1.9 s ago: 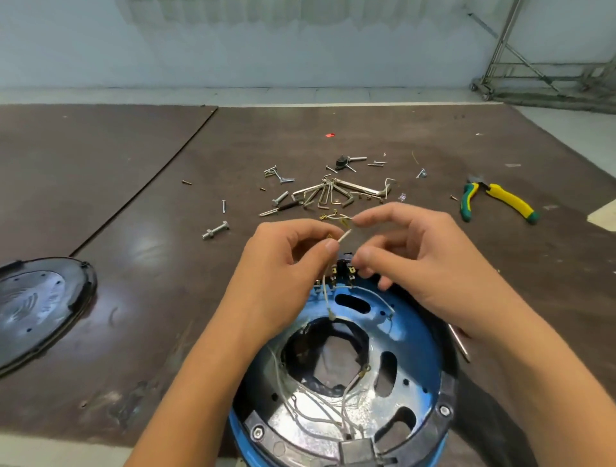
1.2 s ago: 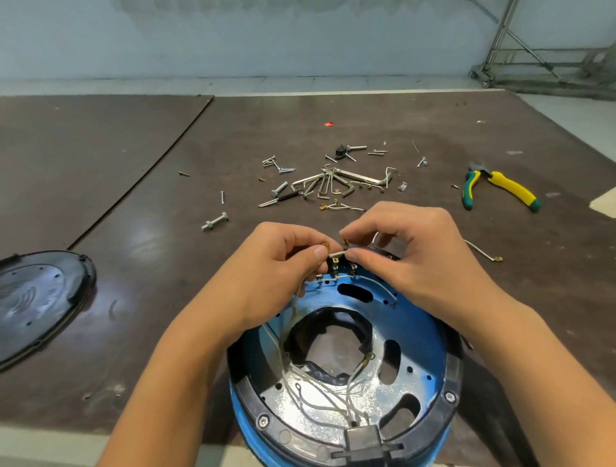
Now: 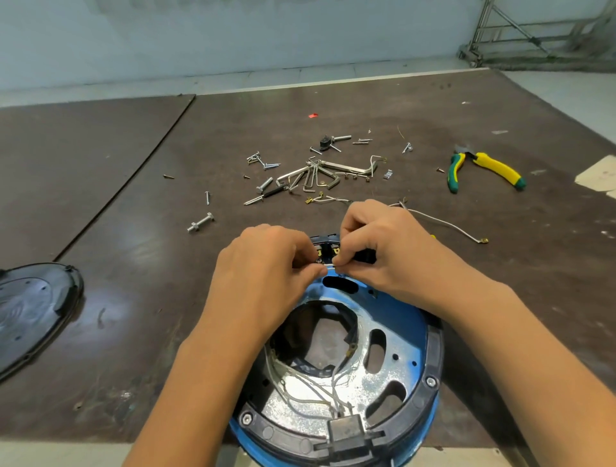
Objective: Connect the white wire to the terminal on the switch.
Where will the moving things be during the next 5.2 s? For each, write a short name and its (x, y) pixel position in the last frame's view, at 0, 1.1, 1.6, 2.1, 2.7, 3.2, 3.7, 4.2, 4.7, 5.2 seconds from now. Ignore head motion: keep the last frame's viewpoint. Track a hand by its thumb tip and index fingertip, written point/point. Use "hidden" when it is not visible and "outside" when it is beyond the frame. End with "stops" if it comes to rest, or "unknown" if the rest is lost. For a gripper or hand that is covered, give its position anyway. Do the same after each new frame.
left hand: (334, 262)/(318, 256) (323, 273)/(310, 271) (322, 271)/(312, 271) (323, 271)/(314, 270) (322, 270)/(313, 270) (324, 268)/(303, 237) (326, 261)/(312, 226) (317, 268)/(332, 259) (313, 264)/(336, 259) (312, 264)/(335, 262)
right hand: (336, 270)/(338, 270) (331, 273)/(333, 276) (332, 273)/(337, 275) (329, 271)/(336, 271) (327, 271)/(334, 269) (331, 266)/(331, 242) (330, 265)/(316, 217) (345, 254)/(325, 216) (342, 258)/(327, 231) (341, 258)/(326, 228)

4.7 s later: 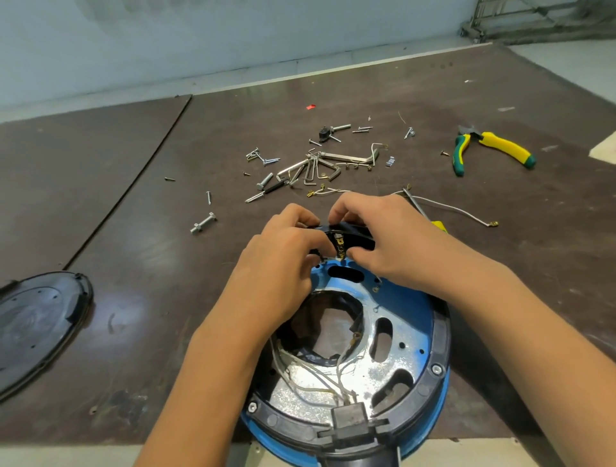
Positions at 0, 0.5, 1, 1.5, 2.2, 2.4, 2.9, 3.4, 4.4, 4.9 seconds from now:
white wire with brass terminals: (327, 259) (325, 259) (322, 257) (325, 259) (329, 256) (329, 256) (332, 256) (332, 260) (278, 266) hidden
short white wire with brass terminals: (327, 193) (327, 193) (327, 193) (327, 193) (327, 193) (327, 193) (327, 193) (327, 193) (327, 193) (336, 182)
left hand: (315, 257)/(339, 252) (314, 258)/(338, 254) (315, 258)/(339, 254) (314, 259)/(339, 255) (316, 258)/(337, 247) (318, 260)/(323, 219) (328, 263)/(321, 256) (329, 266)/(325, 267) (260, 220)/(272, 213) (284, 231)/(286, 211)
right hand: (345, 250)/(328, 223) (344, 250)/(327, 221) (343, 249)/(328, 222) (341, 254)/(327, 224) (342, 247)/(327, 208) (343, 246)/(326, 220) (344, 249)/(325, 215) (331, 267)/(318, 212) (337, 197)/(333, 207) (348, 190)/(340, 190)

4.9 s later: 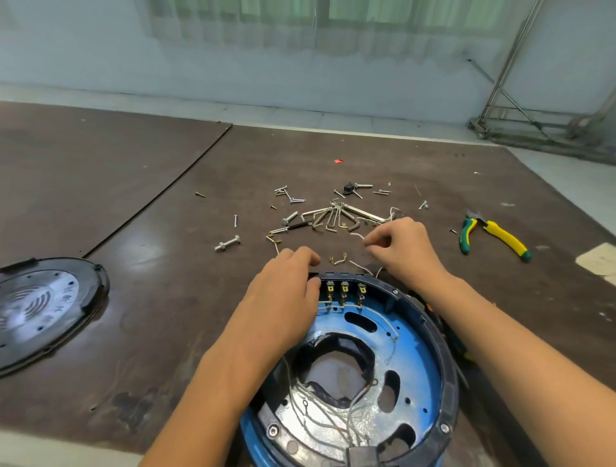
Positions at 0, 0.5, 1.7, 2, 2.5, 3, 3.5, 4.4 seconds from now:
round blue appliance base: (350, 377) (350, 377) (350, 377) (357, 389) (356, 399) (359, 396) (362, 398) (369, 387)
short white wire with brass terminals: (360, 236) (345, 268) (339, 306) (341, 309) (344, 315) (345, 312) (346, 311) (336, 312)
long white wire with brass terminals: (463, 284) (463, 284) (463, 284) (463, 284) (463, 284) (463, 284) (463, 284) (438, 267)
left hand: (317, 273)/(320, 254) (339, 246)/(348, 253) (345, 302)/(342, 300) (347, 303)/(341, 308) (358, 313)/(347, 316) (355, 309)/(354, 312) (349, 307)/(353, 309) (345, 304)/(348, 303)
right hand: (371, 246)/(364, 244) (347, 292)/(346, 274) (353, 301)/(349, 250) (347, 311)/(337, 269) (346, 311)/(342, 276) (346, 308)/(342, 280) (347, 306)/(344, 284) (432, 271)/(411, 254)

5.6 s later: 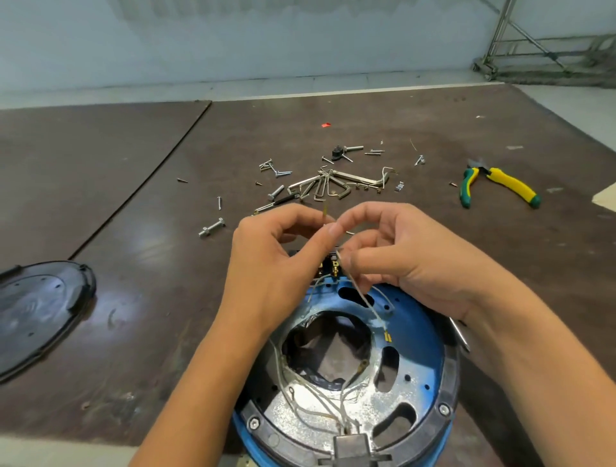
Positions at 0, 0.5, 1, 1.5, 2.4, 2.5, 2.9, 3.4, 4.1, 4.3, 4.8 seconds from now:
long white wire with brass terminals: (355, 284) (348, 265) (373, 223) (369, 280) (354, 249) (353, 250) (327, 280) stops
left hand: (337, 227)/(335, 222) (349, 241)/(349, 231) (364, 268)/(367, 262) (350, 259)/(362, 247) (356, 259)/(356, 250) (350, 253)/(352, 255) (352, 276)/(346, 280) (353, 278)/(347, 282) stops
right hand: (340, 270)/(333, 241) (342, 216)/(335, 222) (392, 173)/(393, 178) (370, 211)/(360, 221) (356, 233)/(354, 235) (359, 228)/(354, 231) (344, 280)/(332, 239) (355, 275)/(332, 239) stops

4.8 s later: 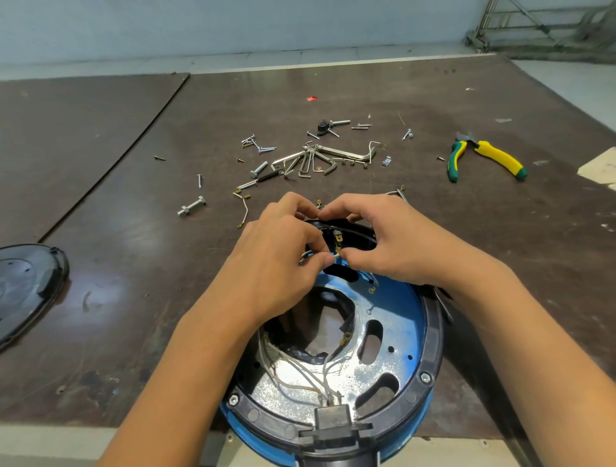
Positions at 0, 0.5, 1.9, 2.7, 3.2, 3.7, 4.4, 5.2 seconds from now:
long white wire with brass terminals: (307, 255) (307, 255) (294, 302) (279, 313) (288, 295) stops
curved white wire with brass terminals: hidden hidden hidden (366, 206) (371, 198) (377, 198) (278, 202) (272, 265)
left hand: (336, 256)/(331, 259) (334, 254)/(329, 258) (333, 248)/(321, 262) (334, 234)/(328, 227) (287, 210)/(310, 194) (269, 194)/(294, 175) (276, 189)/(281, 197) (274, 233)/(272, 244)
right hand: (337, 252)/(315, 214) (334, 253)/(313, 214) (341, 243)/(320, 212) (405, 220)/(369, 192) (392, 218)/(376, 223) (408, 199)/(388, 191) (304, 212)/(297, 190) (297, 245)/(274, 227)

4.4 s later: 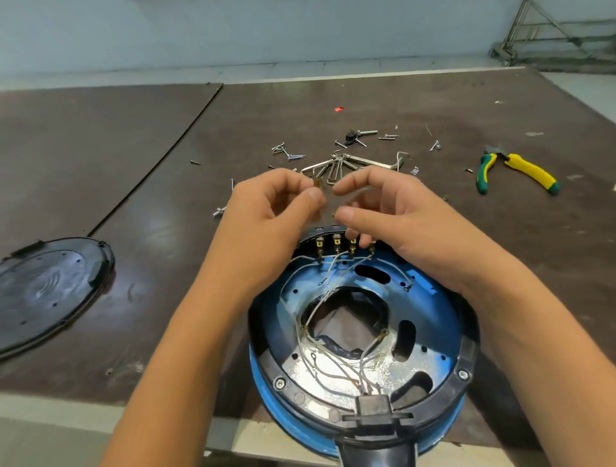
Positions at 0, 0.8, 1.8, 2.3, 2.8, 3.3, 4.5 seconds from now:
curved white wire with brass terminals: (319, 207) (307, 266) (306, 274) (305, 274) (301, 275) (301, 278) (322, 257)
left hand: (319, 195)/(323, 203) (311, 236)/(309, 246) (322, 245)/(317, 254) (321, 247)/(311, 266) (314, 244)/(302, 265) (323, 246)/(308, 269) (329, 235)/(329, 245)
right hand: (342, 217)/(335, 196) (332, 248)/(310, 231) (321, 247)/(317, 247) (321, 249)/(316, 244) (320, 248)/(307, 239) (320, 245)/(311, 244) (326, 242)/(323, 237)

